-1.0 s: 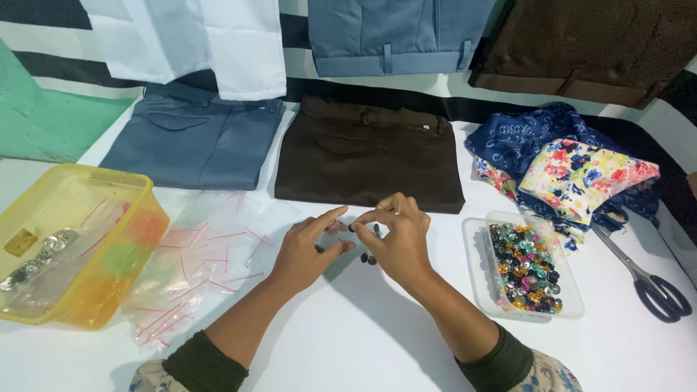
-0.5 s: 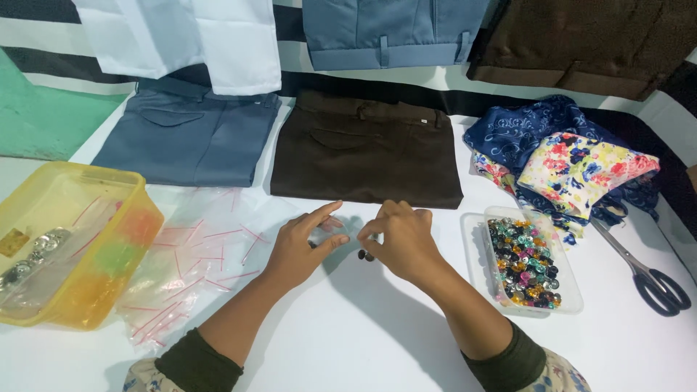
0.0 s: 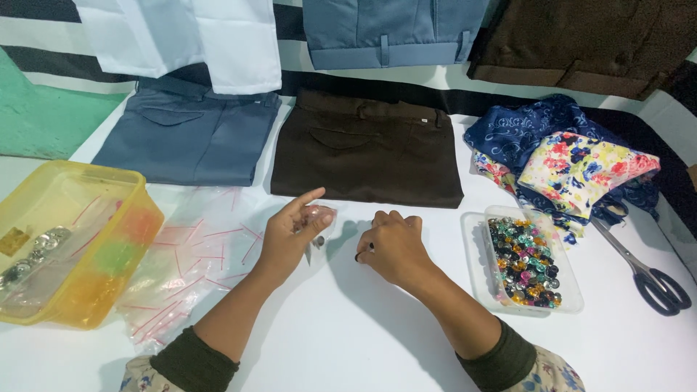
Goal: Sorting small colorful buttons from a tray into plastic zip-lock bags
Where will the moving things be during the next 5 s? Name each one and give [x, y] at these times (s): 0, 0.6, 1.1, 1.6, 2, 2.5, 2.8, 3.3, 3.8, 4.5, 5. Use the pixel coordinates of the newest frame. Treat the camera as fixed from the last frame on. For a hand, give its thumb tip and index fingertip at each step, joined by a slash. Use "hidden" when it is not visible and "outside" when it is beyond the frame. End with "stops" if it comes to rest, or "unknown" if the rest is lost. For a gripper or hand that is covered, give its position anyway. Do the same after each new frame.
small clear zip-lock bag: [318, 231] [331, 230] [328, 235] [329, 236] [331, 238] [336, 240] stops
small dark button: [357, 257] [351, 209] hidden hidden hidden hidden hidden hidden hidden hidden hidden
small brown button: [370, 255] [370, 255] [370, 255] [371, 255] [368, 229] hidden hidden hidden hidden hidden hidden
small black button: [371, 246] [371, 246] [371, 246] [371, 246] [371, 246] [371, 246] [371, 246] [375, 245] [358, 215] hidden hidden
left hand: [330, 218]/[323, 190] [350, 239]/[341, 199] [347, 235]/[339, 201] [348, 238]/[341, 203] [351, 242]/[345, 205] [359, 247]/[352, 211] stops
right hand: [365, 257]/[365, 254] [355, 213]/[359, 212] [370, 225]/[369, 221] [375, 260]/[376, 258] [372, 231]/[373, 228] [365, 216]/[364, 211] [378, 232]/[377, 228] [378, 242]/[377, 240] [361, 214]/[363, 213] [383, 227]/[384, 228] [385, 233]/[386, 233]

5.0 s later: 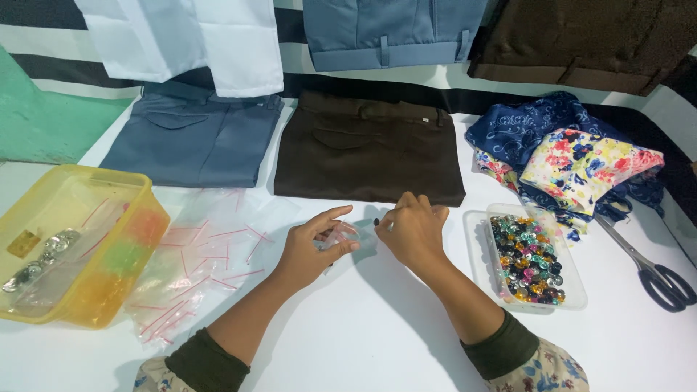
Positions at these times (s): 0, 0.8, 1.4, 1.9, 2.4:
left hand: [359, 247]/[351, 209] [352, 238]/[344, 196] [343, 231]/[333, 188] [342, 233]/[334, 189] [349, 237]/[343, 191]
right hand: [386, 232]/[387, 233] [374, 216]/[374, 215] [379, 224]/[376, 220] [350, 219]/[344, 215] [347, 236]/[346, 233]

